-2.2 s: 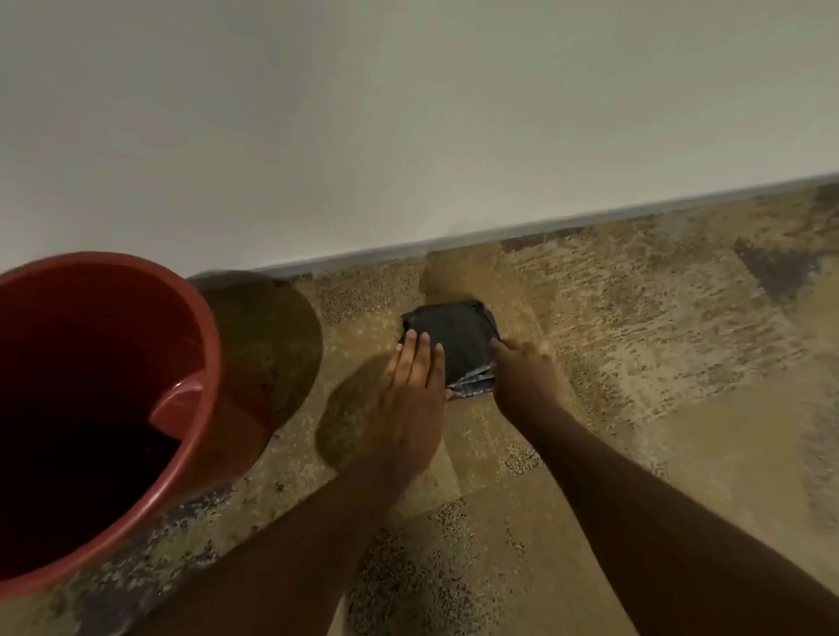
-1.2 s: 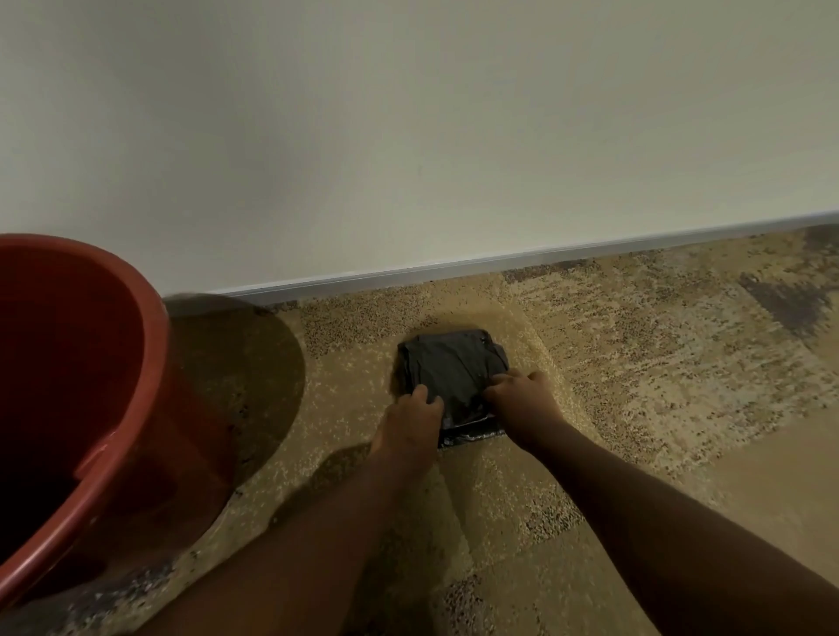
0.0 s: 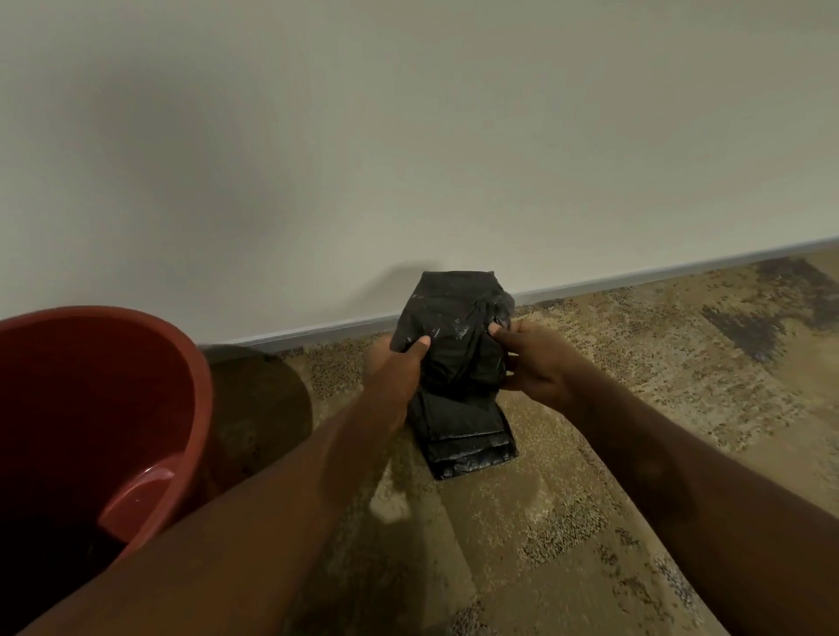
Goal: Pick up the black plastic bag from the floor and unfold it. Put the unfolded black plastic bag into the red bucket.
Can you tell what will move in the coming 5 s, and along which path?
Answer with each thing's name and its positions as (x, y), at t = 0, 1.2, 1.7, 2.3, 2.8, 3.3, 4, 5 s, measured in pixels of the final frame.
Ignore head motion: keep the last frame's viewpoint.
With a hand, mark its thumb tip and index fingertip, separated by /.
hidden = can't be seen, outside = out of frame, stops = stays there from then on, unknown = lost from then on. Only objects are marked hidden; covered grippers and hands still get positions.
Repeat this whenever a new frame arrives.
right hand: (488, 331)/(485, 334) outside unknown

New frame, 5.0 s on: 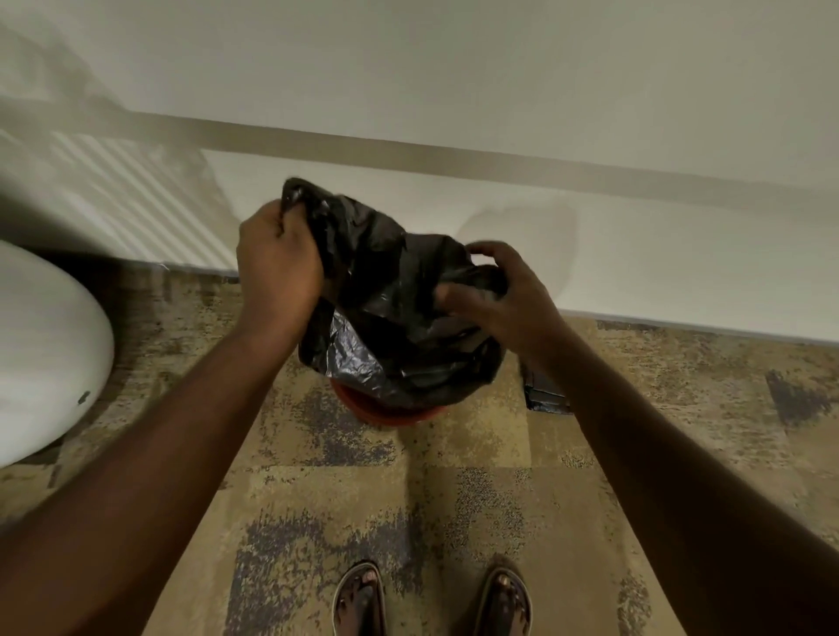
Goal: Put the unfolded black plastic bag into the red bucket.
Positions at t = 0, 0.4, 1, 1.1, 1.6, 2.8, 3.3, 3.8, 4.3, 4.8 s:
black plastic bag: (396, 304) (437, 237) (406, 344) (396, 339) (371, 359) (383, 321) (382, 309) (390, 327) (392, 343) (394, 347)
left hand: (291, 198)/(318, 231) (350, 307)/(358, 295) (255, 292)/(287, 304) (252, 274)/(280, 303) (275, 305)/(263, 307) (325, 312)/(326, 306) (321, 304)/(329, 319) (349, 351)/(333, 335) (346, 407)/(344, 404) (341, 401)/(351, 393)
right hand: (439, 290)/(459, 255) (494, 306)/(489, 330) (540, 314)/(524, 308) (522, 301)/(512, 295) (469, 320)/(464, 329) (439, 278)/(447, 281) (443, 279)/(440, 271) (452, 304)/(452, 318) (454, 357)/(458, 355) (482, 376)/(475, 374)

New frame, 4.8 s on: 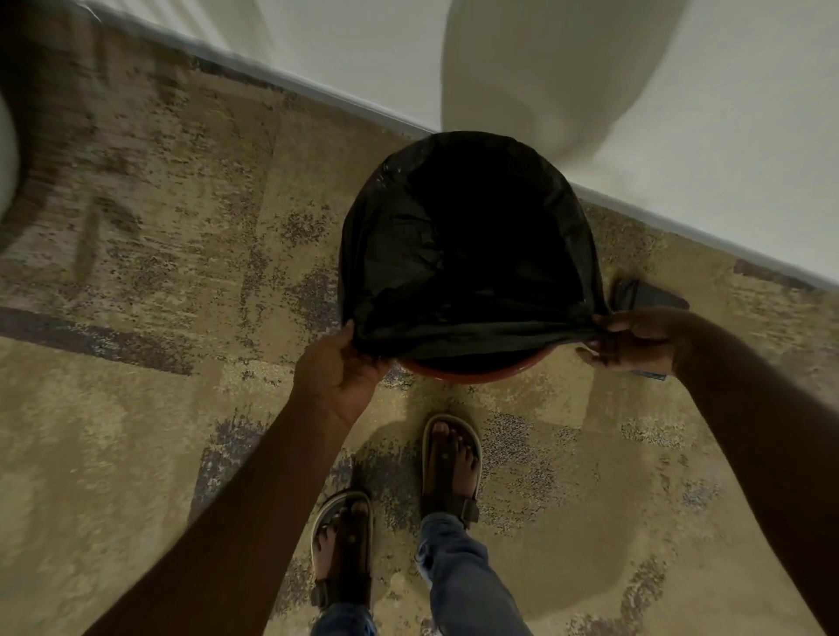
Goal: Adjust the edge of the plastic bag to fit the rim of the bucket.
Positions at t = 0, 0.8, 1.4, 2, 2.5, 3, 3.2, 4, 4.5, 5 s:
left hand: (358, 323)/(377, 311) (382, 321)/(383, 311) (387, 357)/(385, 341) (424, 279)/(428, 260) (420, 261)/(418, 262) (430, 288)/(422, 288) (438, 269)/(444, 287) (430, 347)/(415, 320) (394, 331)/(393, 312) (383, 255)/(358, 212)
right hand: (595, 327)/(586, 321) (554, 364)/(545, 333) (543, 357)/(536, 339) (628, 283)/(638, 280) (477, 256)/(470, 265) (480, 265)/(479, 277) (482, 262)/(488, 280) (526, 342)/(554, 316) (516, 336)/(517, 323) (551, 273)/(580, 249)

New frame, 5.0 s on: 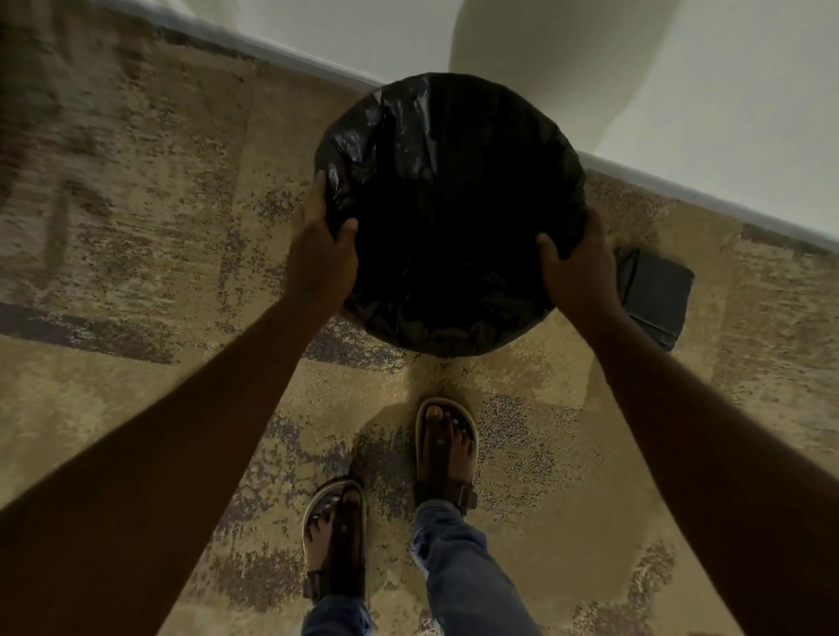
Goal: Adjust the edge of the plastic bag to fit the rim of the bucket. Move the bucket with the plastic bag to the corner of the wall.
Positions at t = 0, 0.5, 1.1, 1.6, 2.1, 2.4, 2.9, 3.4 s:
black plastic bag: (450, 214) (452, 209) (456, 207) (444, 215) (337, 223) (159, 201) outside outside
red bucket: (450, 220) (450, 220) (450, 220) (446, 223) (354, 232) (189, 211) outside outside
left hand: (353, 217)/(324, 170) (365, 184)/(331, 141) (325, 203)/(304, 207) (335, 243)/(319, 229) (214, 261)/(213, 225) (31, 250)/(44, 214) outside outside
right hand: (541, 232)/(574, 206) (517, 180)/(566, 104) (568, 151)/(607, 139) (558, 236)/(567, 219) (492, 239)/(508, 218) (341, 213)/(359, 189) (139, 163)/(158, 143) (91, 123)/(120, 104)

